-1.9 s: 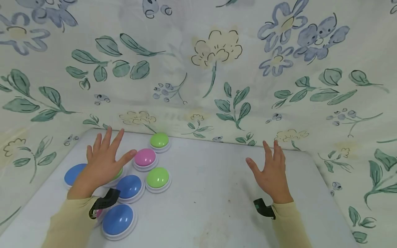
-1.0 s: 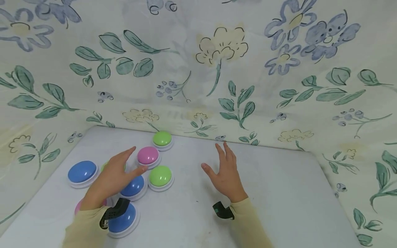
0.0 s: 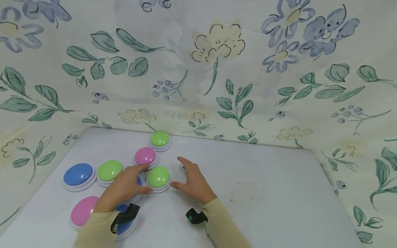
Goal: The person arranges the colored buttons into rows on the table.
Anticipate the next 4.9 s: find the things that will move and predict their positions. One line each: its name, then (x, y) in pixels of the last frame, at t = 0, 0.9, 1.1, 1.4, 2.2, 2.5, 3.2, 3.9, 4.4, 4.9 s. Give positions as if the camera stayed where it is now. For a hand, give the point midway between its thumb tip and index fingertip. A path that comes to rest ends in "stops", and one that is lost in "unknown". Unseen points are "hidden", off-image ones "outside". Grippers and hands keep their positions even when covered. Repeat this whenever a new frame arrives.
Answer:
green push button: (158, 178) (159, 178) (159, 178) (159, 178) (164, 173) (168, 170) (198, 161) (228, 157) (246, 158) (255, 159)
left hand: (142, 178) (144, 179) (144, 179) (144, 179) (148, 174) (153, 171) (182, 163) (211, 158) (228, 159) (237, 160)
right hand: (165, 169) (161, 176) (160, 176) (160, 176) (164, 171) (169, 168) (196, 161) (225, 158) (241, 159) (249, 161)

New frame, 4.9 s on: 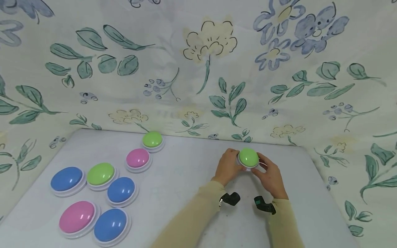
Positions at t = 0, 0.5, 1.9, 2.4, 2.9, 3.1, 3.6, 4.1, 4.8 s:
left hand: (231, 159) (235, 163) (231, 160) (213, 154) (180, 151) (166, 148) (136, 145) (119, 149) (119, 156)
right hand: (244, 160) (247, 163) (251, 162) (238, 157) (219, 160) (210, 160) (181, 158) (164, 156) (144, 157)

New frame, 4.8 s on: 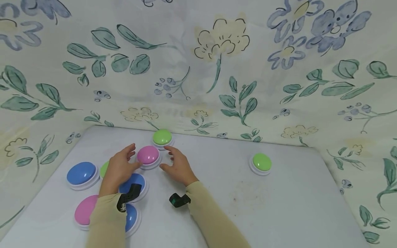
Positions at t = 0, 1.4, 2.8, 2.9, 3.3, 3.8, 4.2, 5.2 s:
pink push button: (148, 156) (148, 155) (178, 152) (181, 152) (193, 153) (211, 153) (221, 154) (233, 159)
left hand: (130, 153) (133, 154) (161, 151) (164, 151) (175, 152) (193, 151) (203, 153) (216, 157)
right hand: (154, 154) (147, 154) (176, 152) (180, 153) (191, 153) (208, 153) (217, 155) (230, 159)

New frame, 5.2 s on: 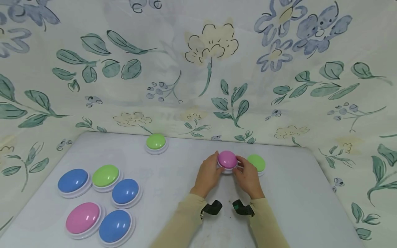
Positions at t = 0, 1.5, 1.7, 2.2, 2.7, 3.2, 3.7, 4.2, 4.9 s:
left hand: (210, 159) (211, 159) (210, 156) (195, 152) (168, 156) (144, 164) (122, 177) (109, 188) (109, 193)
right hand: (225, 161) (226, 164) (226, 163) (219, 160) (200, 163) (179, 168) (157, 174) (139, 181) (133, 186)

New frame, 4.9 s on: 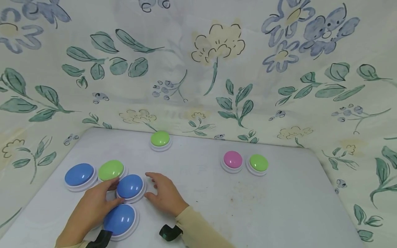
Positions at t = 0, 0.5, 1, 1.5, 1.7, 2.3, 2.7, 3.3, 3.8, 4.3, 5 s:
blue push button: (130, 187) (131, 187) (131, 187) (133, 185) (134, 184) (148, 178) (161, 170) (178, 161) (190, 158) (198, 156) (200, 156)
left hand: (114, 188) (115, 189) (115, 189) (116, 187) (118, 186) (132, 180) (144, 172) (161, 162) (174, 158) (181, 156) (184, 155)
right hand: (137, 183) (133, 185) (132, 184) (134, 182) (136, 181) (149, 176) (161, 169) (177, 161) (189, 158) (195, 156) (196, 157)

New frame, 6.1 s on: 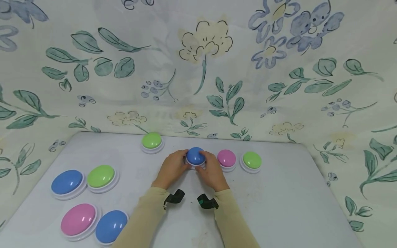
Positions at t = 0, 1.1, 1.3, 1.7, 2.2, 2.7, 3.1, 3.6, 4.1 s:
blue push button: (112, 227) (112, 227) (112, 227) (112, 227) (112, 227) (112, 228) (113, 227) (120, 218) (129, 205)
left hand: (179, 157) (148, 175) (135, 190) (117, 215) (107, 230) (106, 230) (107, 228) (112, 219) (117, 206)
right hand: (188, 158) (163, 177) (152, 187) (131, 205) (119, 217) (114, 220) (115, 218) (121, 209) (128, 198)

